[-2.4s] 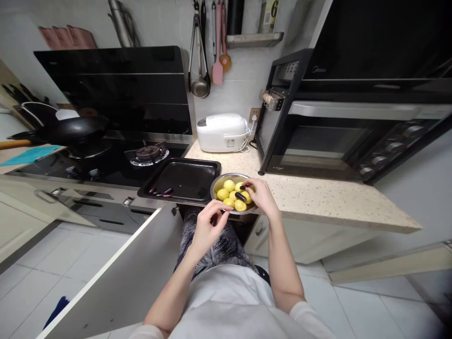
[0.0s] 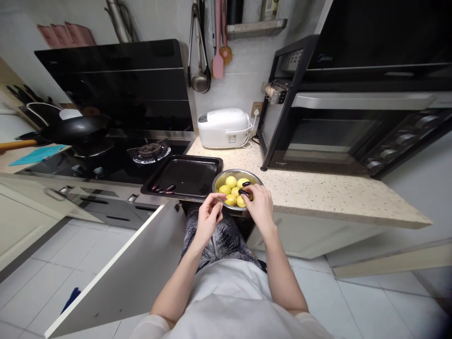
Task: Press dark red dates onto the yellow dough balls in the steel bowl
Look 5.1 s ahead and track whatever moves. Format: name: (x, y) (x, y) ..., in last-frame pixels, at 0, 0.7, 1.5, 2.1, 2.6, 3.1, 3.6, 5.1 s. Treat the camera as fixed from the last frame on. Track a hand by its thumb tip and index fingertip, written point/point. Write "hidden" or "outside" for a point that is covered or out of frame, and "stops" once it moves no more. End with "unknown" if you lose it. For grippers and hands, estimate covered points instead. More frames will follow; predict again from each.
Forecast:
left hand: (224, 201)/(226, 198) (216, 197)/(220, 194) (219, 207)/(216, 194) (223, 204)/(216, 194) (230, 203)/(230, 200) (231, 190)/(232, 189) (228, 192)/(229, 190) (178, 190)/(173, 191)
right hand: (244, 192)/(242, 191) (218, 213)/(213, 211) (242, 196)/(238, 196) (227, 207)/(225, 203) (233, 203)/(230, 200) (245, 199)/(240, 199) (250, 199)/(245, 198) (244, 199)/(238, 199)

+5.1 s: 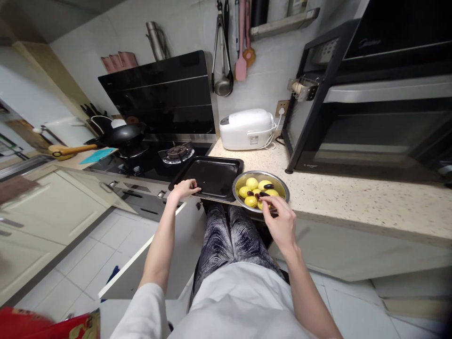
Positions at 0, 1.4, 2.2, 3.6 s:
left hand: (200, 190)/(195, 190) (244, 196)/(243, 194) (236, 197)/(236, 184) (244, 199)/(239, 191)
right hand: (266, 202)/(259, 201) (248, 199)/(240, 190) (263, 180)/(260, 179) (245, 199)/(241, 198)

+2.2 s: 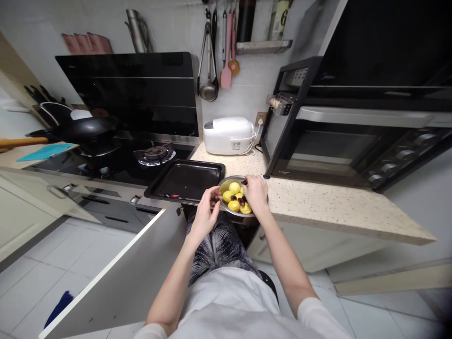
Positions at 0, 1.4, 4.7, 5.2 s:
left hand: (220, 201)/(221, 189) (228, 203)/(223, 195) (192, 194)/(190, 192) (237, 207)/(234, 202)
right hand: (245, 184)/(242, 183) (229, 204)/(225, 202) unknown

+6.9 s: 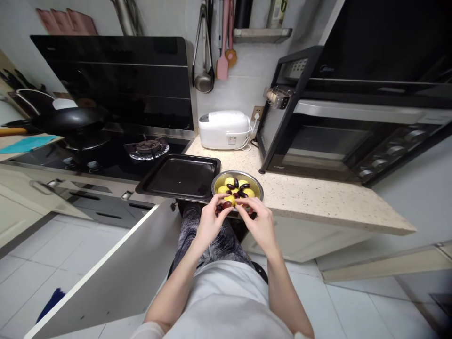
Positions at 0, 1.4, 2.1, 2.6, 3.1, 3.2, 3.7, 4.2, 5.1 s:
left hand: (232, 207)/(231, 198) (225, 204)/(225, 194) (225, 204)/(226, 194) (225, 204)/(225, 194) (217, 206)/(223, 193) (219, 204)/(223, 191) (226, 203)/(225, 189) (222, 203)/(221, 187) (226, 205)/(228, 190)
right hand: (238, 205)/(235, 202) (242, 183)/(240, 183) (244, 187)/(244, 187) (244, 188)/(246, 188) (249, 191)/(249, 190) (247, 194)/(246, 194) (226, 207)/(222, 204) (237, 189)/(235, 188) (264, 204)/(258, 204)

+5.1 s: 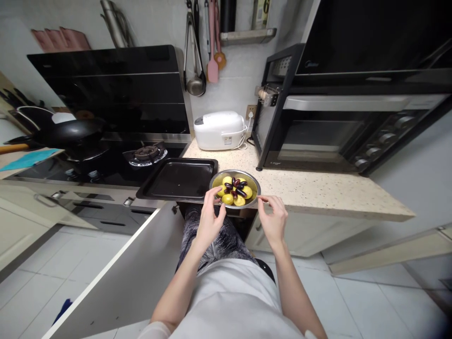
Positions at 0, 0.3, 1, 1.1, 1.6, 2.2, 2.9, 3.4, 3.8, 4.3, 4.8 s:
handful of dark red dates: (236, 187) (236, 187) (240, 190) (240, 191) (241, 189) (240, 188) (240, 185) (237, 179) (231, 173) (211, 167) (161, 176)
left hand: (224, 203)/(225, 189) (237, 206)/(232, 186) (247, 202)/(253, 189) (246, 200)/(251, 189) (247, 202)/(247, 185) (243, 196)/(244, 187) (245, 191)/(244, 187) (244, 183)/(241, 183) (239, 167)/(234, 174) (213, 156)/(209, 166) (168, 174)/(163, 180)
right hand: (261, 200)/(256, 200) (258, 204)/(253, 205) (257, 206)/(251, 207) (257, 206)/(251, 206) (258, 206)/(252, 207) (257, 207)/(251, 207) (256, 208)/(250, 208) (255, 208)/(249, 208) (255, 208)/(249, 208) (233, 193)/(229, 183) (233, 193)/(227, 187)

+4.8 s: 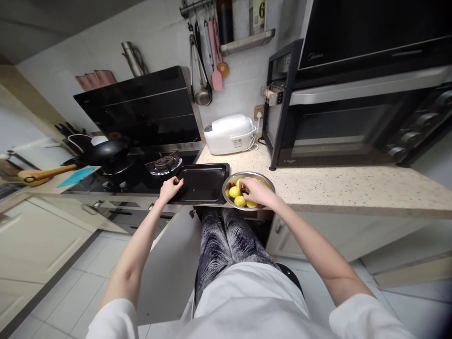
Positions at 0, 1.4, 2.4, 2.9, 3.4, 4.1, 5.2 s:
steel bowl of yellow dough balls: (249, 190) (249, 190) (249, 190) (249, 190) (248, 191) (250, 191) (206, 168)
handful of dark red dates: (177, 183) hidden hidden hidden (176, 193) stops
left hand: (184, 181)/(179, 186) (185, 191)/(186, 185) (170, 190)/(175, 180) (183, 191)/(186, 186) (214, 185)/(216, 183) (180, 195)/(180, 193) (205, 162)/(198, 158)
right hand: (245, 195)/(239, 190) (232, 182)/(231, 183) (177, 198)/(172, 197) (210, 186)/(203, 184) (261, 185)/(258, 179) (266, 194)/(266, 201) (212, 169)/(211, 157)

